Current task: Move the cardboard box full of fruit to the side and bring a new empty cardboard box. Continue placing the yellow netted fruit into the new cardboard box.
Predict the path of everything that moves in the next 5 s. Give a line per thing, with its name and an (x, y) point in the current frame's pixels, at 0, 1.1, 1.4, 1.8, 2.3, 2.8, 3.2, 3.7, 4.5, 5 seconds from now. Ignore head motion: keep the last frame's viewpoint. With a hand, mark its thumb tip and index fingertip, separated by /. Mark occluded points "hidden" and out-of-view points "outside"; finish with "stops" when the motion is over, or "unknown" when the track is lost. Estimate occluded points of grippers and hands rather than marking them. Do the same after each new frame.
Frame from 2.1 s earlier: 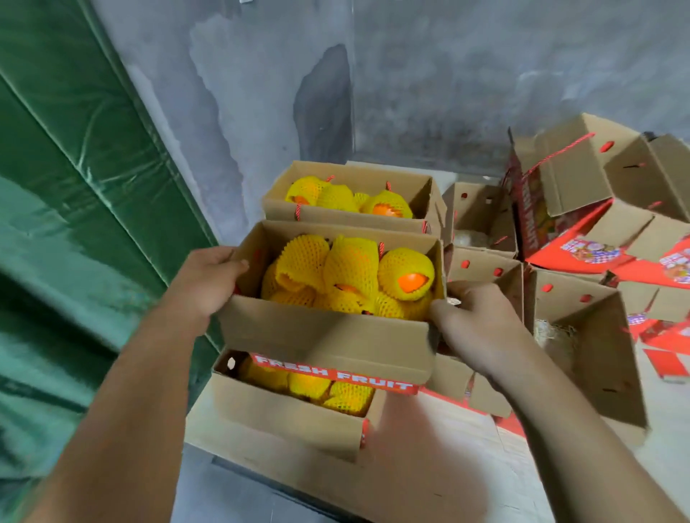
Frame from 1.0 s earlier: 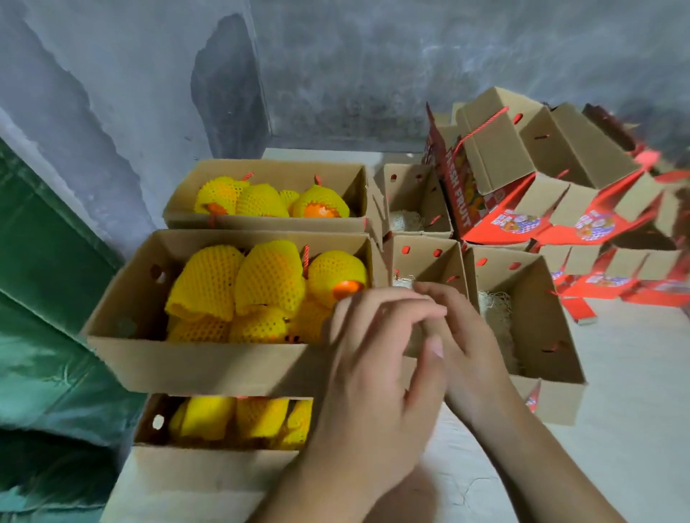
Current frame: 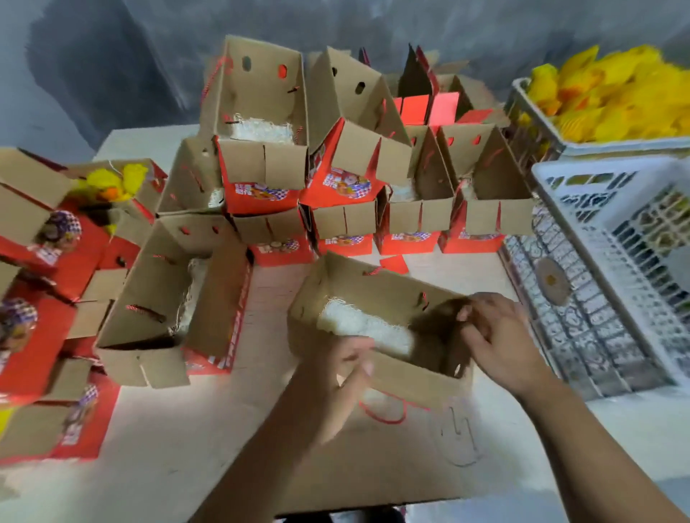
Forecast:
open cardboard box with shredded paper lining: (379, 334) (415, 364) (425, 352) stops
yellow netted fruit: hidden hidden hidden hidden outside outside outside outside outside (509, 293)
yellow netted fruit: hidden hidden hidden outside outside outside outside outside outside (622, 271)
left hand: (368, 364)/(378, 343) (416, 322)/(418, 301) outside outside outside outside outside outside outside (519, 303)/(486, 296)
right hand: (469, 328)/(463, 321) (543, 324)/(545, 291) outside outside outside outside outside outside outside (635, 272)/(583, 269)

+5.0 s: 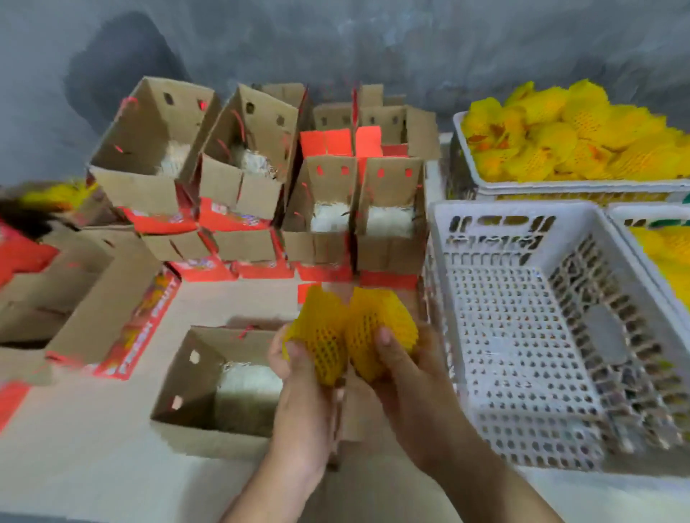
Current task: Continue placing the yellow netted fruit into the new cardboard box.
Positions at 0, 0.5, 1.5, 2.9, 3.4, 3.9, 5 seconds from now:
yellow netted fruit: (318, 336) (179, 360) (248, 368) hidden hidden hidden (197, 383)
yellow netted fruit: (381, 329) (231, 361) (278, 377) hidden hidden hidden (283, 381)
yellow netted fruit: hidden hidden hidden outside outside outside (302, 359)
left hand: (308, 348)/(305, 336) (180, 377)/(179, 349) (249, 367)/(231, 350) outside outside outside (262, 388)/(275, 376)
right hand: (376, 332)/(382, 321) (215, 356)/(253, 354) (280, 369)/(286, 364) outside outside outside (301, 353)/(307, 342)

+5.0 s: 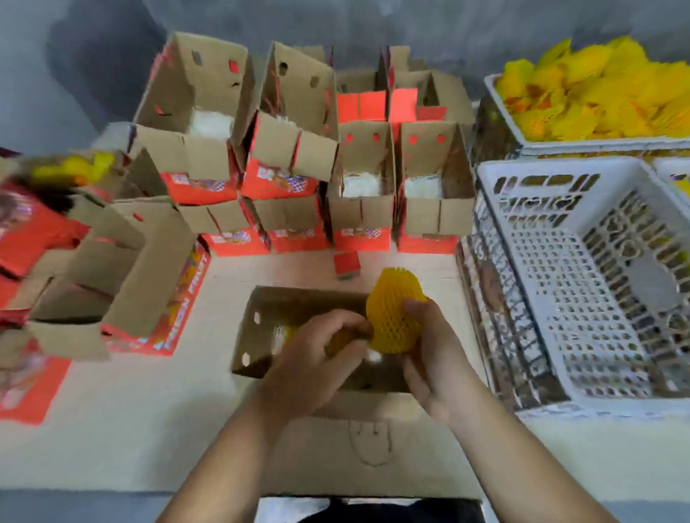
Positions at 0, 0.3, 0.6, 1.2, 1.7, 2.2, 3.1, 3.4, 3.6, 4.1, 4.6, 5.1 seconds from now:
yellow netted fruit: (395, 311) (362, 345) (378, 349) hidden hidden hidden hidden hidden hidden hidden hidden (332, 346)
yellow netted fruit: hidden hidden hidden hidden hidden hidden outside outside outside outside (431, 293) (243, 317)
yellow netted fruit: hidden hidden hidden hidden hidden hidden outside outside outside outside (486, 327) (340, 336)
left hand: (364, 339)/(372, 328) (302, 339)/(306, 337) (303, 335)/(305, 336) (416, 312)/(433, 309) outside outside outside outside outside outside (440, 312)/(415, 262) (247, 308)/(243, 296)
right hand: (398, 304)/(388, 297) (350, 341)/(362, 336) (375, 362)/(400, 337) (431, 320)/(416, 297) outside outside outside outside outside outside (476, 299)/(452, 286) (338, 302)/(335, 311)

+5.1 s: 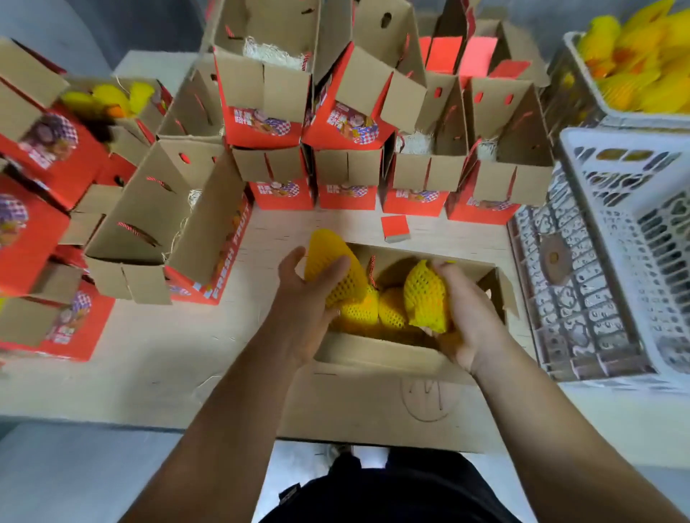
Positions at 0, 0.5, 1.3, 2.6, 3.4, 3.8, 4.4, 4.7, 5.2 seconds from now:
yellow netted fruit: (335, 270) (349, 281) (369, 302) (406, 333) stops
yellow netted fruit: (426, 298) (439, 311) stops
left hand: (344, 261)/(321, 249) (358, 260)/(344, 250) (375, 346)/(365, 240) (386, 264)/(403, 252) outside outside outside outside outside
right hand: (429, 262)/(418, 272) (384, 331)/(407, 308) (354, 307)/(345, 290) (471, 286)/(456, 276) outside outside outside outside outside

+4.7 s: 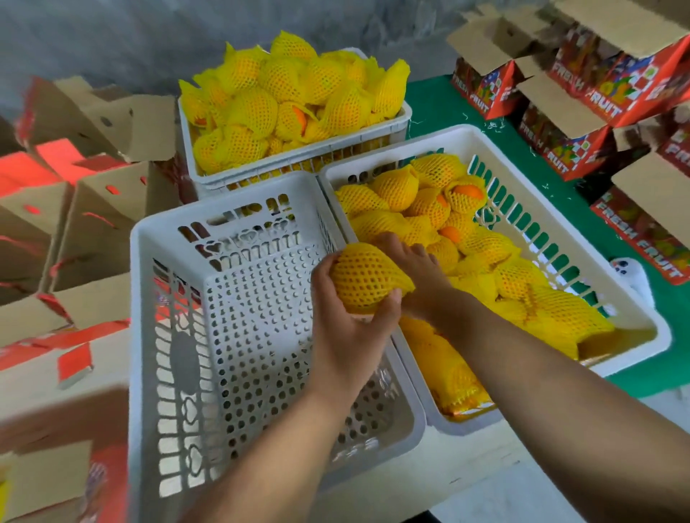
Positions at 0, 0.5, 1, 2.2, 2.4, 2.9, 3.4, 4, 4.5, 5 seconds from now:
yellow netted fruit: (369, 278) (241, 337) outside outside outside outside stops
yellow netted fruit: (382, 229) (345, 258) outside (60, 488) (66, 485) stops
left hand: (397, 292)/(346, 249) (260, 364)/(212, 315) outside outside outside outside (262, 374)/(280, 353) (443, 277)/(442, 273) (440, 276)/(440, 273) (473, 307)/(457, 233)
right hand: (377, 298)/(377, 244) (313, 296)/(342, 236) outside outside/(39, 506) outside outside (255, 342)/(247, 324) (449, 336)/(450, 281) (454, 321)/(470, 278) (451, 272)/(455, 256)

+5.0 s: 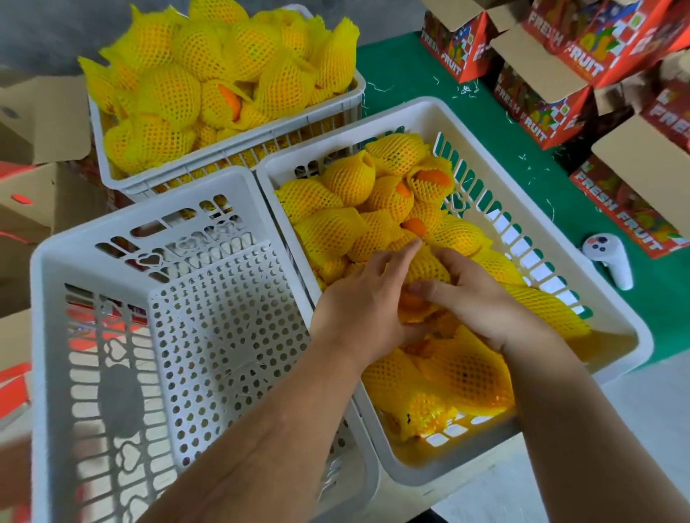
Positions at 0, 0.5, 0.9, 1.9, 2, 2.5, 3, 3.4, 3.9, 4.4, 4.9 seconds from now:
yellow netted fruit: (418, 278) (401, 251) (397, 252) outside outside outside outside outside outside outside outside
yellow netted fruit: hidden hidden (393, 323) outside outside outside outside outside outside outside outside
left hand: (436, 322)/(414, 236) (420, 267)/(377, 209) (407, 259)/(374, 211) outside outside outside outside outside outside outside outside
right hand: (409, 284)/(416, 261) (397, 337)/(384, 274) (399, 349)/(398, 281) outside outside outside outside outside outside outside outside

